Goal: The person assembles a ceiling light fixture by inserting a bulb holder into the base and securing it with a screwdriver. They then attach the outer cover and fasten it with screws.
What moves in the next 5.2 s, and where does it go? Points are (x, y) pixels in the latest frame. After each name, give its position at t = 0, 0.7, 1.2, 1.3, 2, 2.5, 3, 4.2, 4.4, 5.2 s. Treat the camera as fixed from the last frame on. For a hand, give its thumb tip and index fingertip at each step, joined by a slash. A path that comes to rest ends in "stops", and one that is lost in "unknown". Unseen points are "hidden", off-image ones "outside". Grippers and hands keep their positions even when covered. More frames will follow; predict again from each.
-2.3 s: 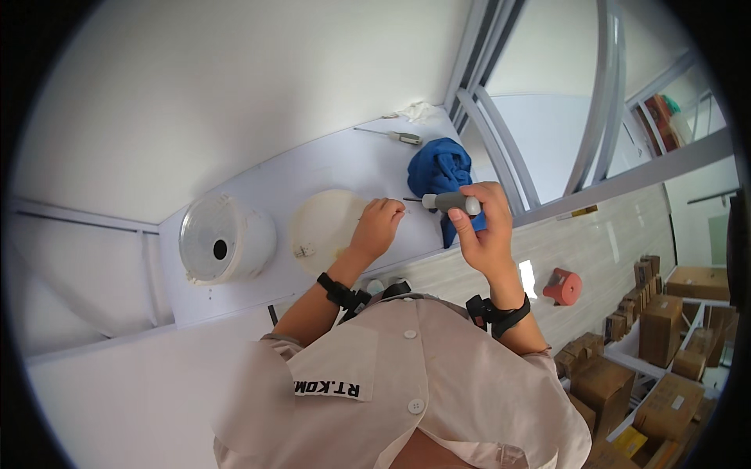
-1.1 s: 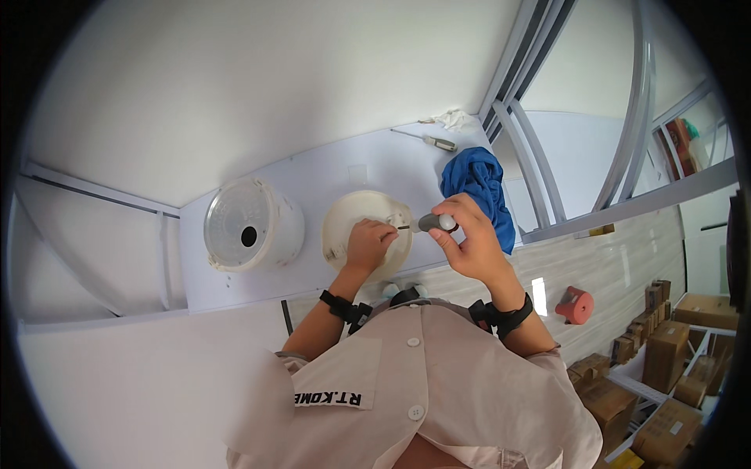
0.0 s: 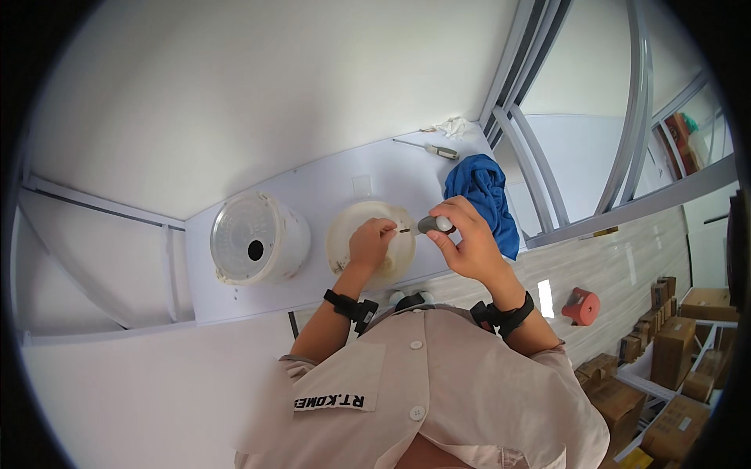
grey and white handled screwdriver: (428, 225) (430, 219) (431, 220) (431, 220) (428, 226) (428, 228) (426, 229) (418, 236) stops
right hand: (431, 232)/(432, 213) (432, 227)/(434, 208) (432, 227)/(434, 209) (432, 228)/(434, 210) (430, 234)/(431, 215) (431, 233)/(431, 216) (429, 236)/(429, 218) (432, 244)/(415, 234) (431, 247)/(410, 239) (406, 244)/(415, 222)

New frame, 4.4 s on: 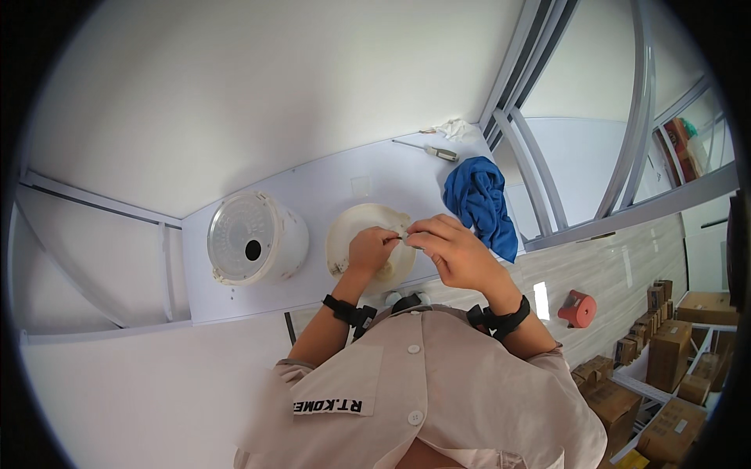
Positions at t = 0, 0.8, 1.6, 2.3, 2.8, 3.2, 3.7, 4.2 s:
right hand: (430, 249)/(410, 241) (405, 246)/(414, 224) (407, 243)/(421, 223) (414, 238)/(423, 222) (416, 236)/(423, 214) (403, 237)/(417, 218) (412, 238)/(420, 218) (412, 236)/(424, 217)

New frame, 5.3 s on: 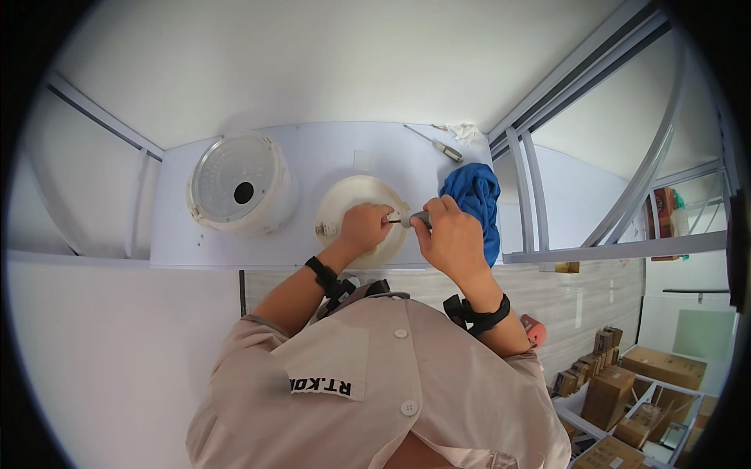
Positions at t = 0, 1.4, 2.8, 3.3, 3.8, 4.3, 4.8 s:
grey and white handled screwdriver: (418, 219) (453, 216) (453, 213) (469, 223) (515, 245) (522, 259) (521, 254)
left hand: (388, 223)/(391, 211) (401, 247)/(386, 242) (363, 227)/(368, 222) (406, 226)/(405, 220) (429, 225)/(432, 219) (420, 221)/(422, 219) (428, 219)/(426, 217)
right hand: (414, 222)/(430, 216) (458, 209)/(472, 209) (462, 206)/(473, 208) (481, 220)/(491, 222) (526, 246)/(533, 240) (527, 259)/(535, 251) (529, 253)/(535, 246)

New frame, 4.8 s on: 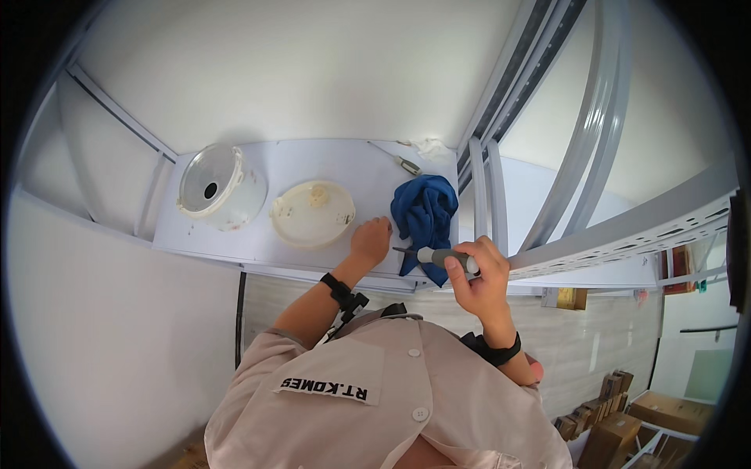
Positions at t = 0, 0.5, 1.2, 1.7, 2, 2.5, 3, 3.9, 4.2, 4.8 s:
grey and white handled screwdriver: (438, 257) (422, 235) (393, 214) (382, 211) (379, 212) (359, 205) (358, 208) (339, 209) (347, 212) (335, 222)
left hand: (387, 231)/(385, 230) (382, 232)/(386, 225) (327, 208)/(338, 205) (336, 214)/(342, 212) (345, 221)/(349, 212) (344, 224)/(346, 218) (342, 232)/(345, 223) stops
right hand: (448, 257)/(457, 249) (437, 233)/(448, 228) (421, 209)/(427, 204) (404, 215)/(413, 198) (393, 212)/(404, 197) (365, 207)/(369, 191) (363, 211)/(365, 194) (330, 212)/(341, 196) (339, 217)/(355, 197) (333, 234)/(342, 209)

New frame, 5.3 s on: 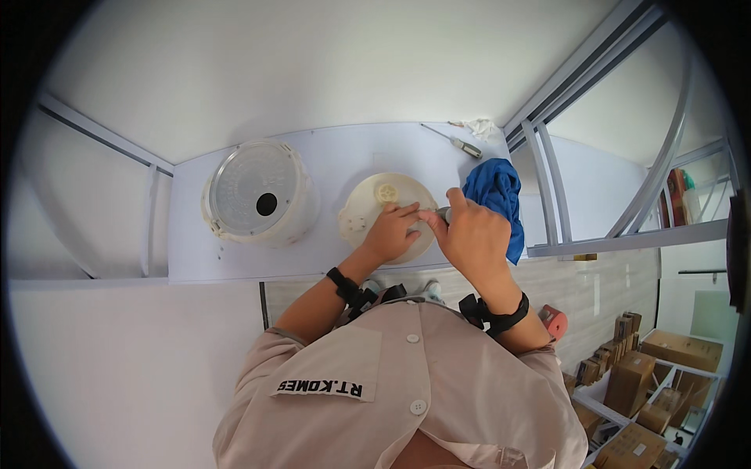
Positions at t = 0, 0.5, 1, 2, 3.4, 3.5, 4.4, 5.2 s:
grey and white handled screwdriver: (441, 215) (439, 215) (442, 215) (445, 217) (410, 247) (407, 245) (400, 216) (408, 210)
round cream plastic cover: (388, 218) (388, 217) (389, 214) (388, 215) (374, 221) (373, 222) (361, 222) (359, 223)
left hand: (416, 234)/(422, 217) (417, 238)/(422, 218) (417, 239)/(424, 218) (418, 239)/(423, 219) (391, 243)/(395, 218) (389, 244)/(394, 220) (393, 236)/(397, 221) (395, 237)/(397, 226)
right hand: (437, 224)/(451, 205) (444, 217)/(460, 203) (444, 219)/(459, 200) (448, 233)/(461, 212) (413, 273)/(417, 261) (409, 274)/(413, 263) (394, 225)/(391, 197) (396, 221)/(404, 194)

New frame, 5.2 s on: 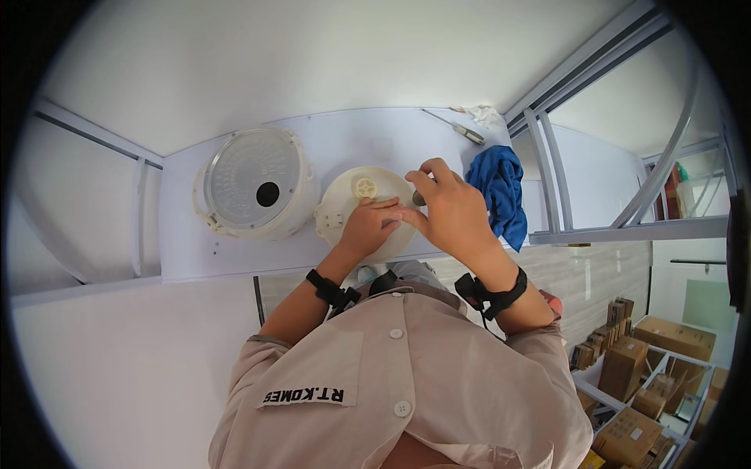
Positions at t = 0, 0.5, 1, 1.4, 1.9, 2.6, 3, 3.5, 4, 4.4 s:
grey and white handled screwdriver: (418, 198) (420, 201) (417, 203) (417, 204) (421, 211) (515, 200) (538, 217) (544, 220) (531, 204) (508, 195)
small metal screw: (455, 204) (455, 204) (455, 204) (455, 204) (455, 204) (455, 204) hidden hidden hidden (427, 198)
left hand: (398, 225)/(400, 213) (398, 225)/(398, 212) (398, 225)/(398, 211) (398, 224)/(400, 215) (397, 222)/(398, 212) (408, 206)/(402, 201) (447, 207)/(447, 196) (437, 204)/(439, 197) (448, 204)/(450, 196) (423, 200)/(422, 198)
right hand: (405, 209)/(414, 181) (418, 187)/(435, 181) (425, 210)/(425, 192) (413, 209)/(424, 196) (418, 222)/(422, 199) (513, 204)/(524, 185) (537, 227)/(548, 210) (543, 228)/(554, 212) (535, 210)/(545, 194) (515, 197)/(522, 181)

